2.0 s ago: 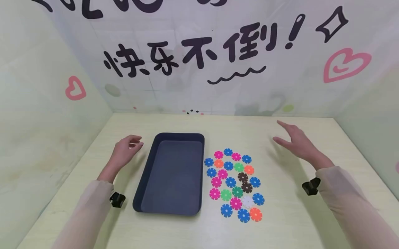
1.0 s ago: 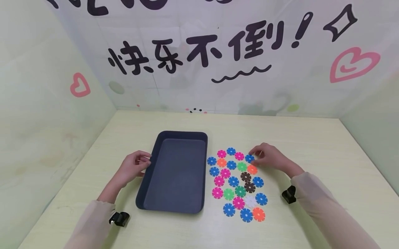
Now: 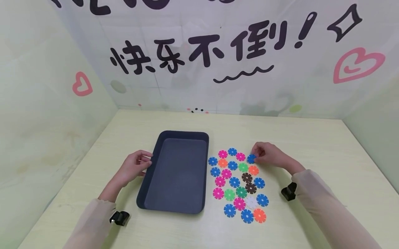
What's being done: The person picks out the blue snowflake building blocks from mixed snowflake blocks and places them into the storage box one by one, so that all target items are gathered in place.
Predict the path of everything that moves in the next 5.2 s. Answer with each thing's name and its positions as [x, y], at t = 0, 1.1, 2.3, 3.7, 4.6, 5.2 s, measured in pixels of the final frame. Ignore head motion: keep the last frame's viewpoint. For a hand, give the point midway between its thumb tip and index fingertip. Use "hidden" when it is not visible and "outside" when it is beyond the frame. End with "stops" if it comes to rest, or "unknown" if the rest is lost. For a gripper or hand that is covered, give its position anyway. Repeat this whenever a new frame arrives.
blue snowflake block: [251, 159] [202, 149] [160, 166] [157, 179] stops
right hand: [255, 158] [203, 148] [161, 162] [162, 165] [226, 145] [234, 152]

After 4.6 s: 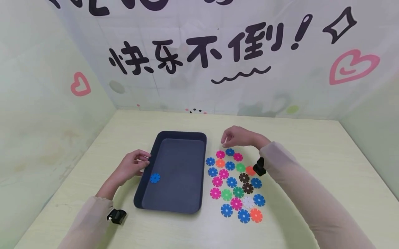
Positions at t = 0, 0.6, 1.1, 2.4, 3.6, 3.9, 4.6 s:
blue snowflake block: [229, 152] [229, 152] [229, 152] [228, 151] [199, 151] [183, 152] [161, 157]
right hand: [224, 145] [232, 152] [231, 153] [229, 152] [198, 149] [181, 149] [159, 154]

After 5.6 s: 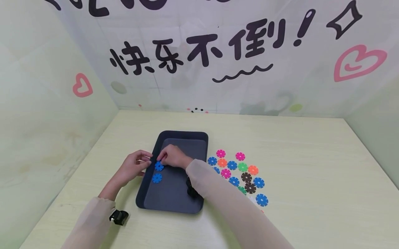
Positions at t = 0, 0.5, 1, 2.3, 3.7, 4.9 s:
blue snowflake block: [212, 161] [212, 161] [212, 161] [212, 161] [212, 160] [190, 152]
right hand: [159, 163] [159, 163] [159, 161] [213, 155] [212, 163] [188, 150]

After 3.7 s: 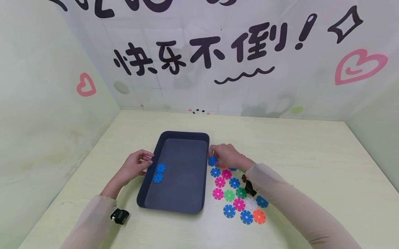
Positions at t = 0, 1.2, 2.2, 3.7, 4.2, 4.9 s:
blue snowflake block: [213, 161] [191, 152] [162, 158] stops
right hand: [213, 163] [189, 150] [162, 156] [165, 151] [185, 144] [231, 159]

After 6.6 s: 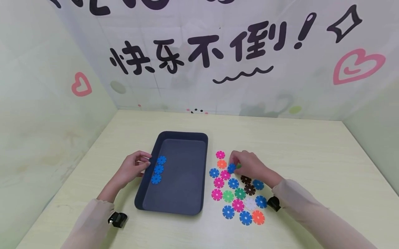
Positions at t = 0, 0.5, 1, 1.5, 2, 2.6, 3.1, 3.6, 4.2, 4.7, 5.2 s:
blue snowflake block: [231, 168] [229, 169] [227, 164] [212, 160] [192, 153] [169, 145] [165, 149] stops
right hand: [233, 169] [232, 169] [231, 166] [216, 160] [194, 153] [170, 144] [167, 146] [166, 148] [167, 150] [167, 150] [168, 142]

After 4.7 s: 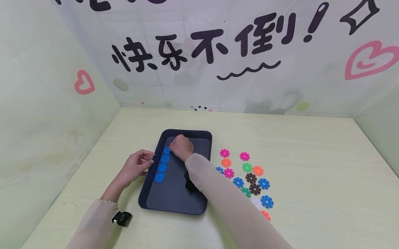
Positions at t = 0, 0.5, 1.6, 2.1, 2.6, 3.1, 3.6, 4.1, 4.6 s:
blue snowflake block: [220, 170] [220, 170] [220, 170] [220, 170] [218, 171] [218, 171] [218, 172] [216, 170] [209, 162]
right hand: [171, 149] [171, 141] [215, 153] [220, 170] [219, 172] [219, 173] [220, 174] [218, 170] [211, 161]

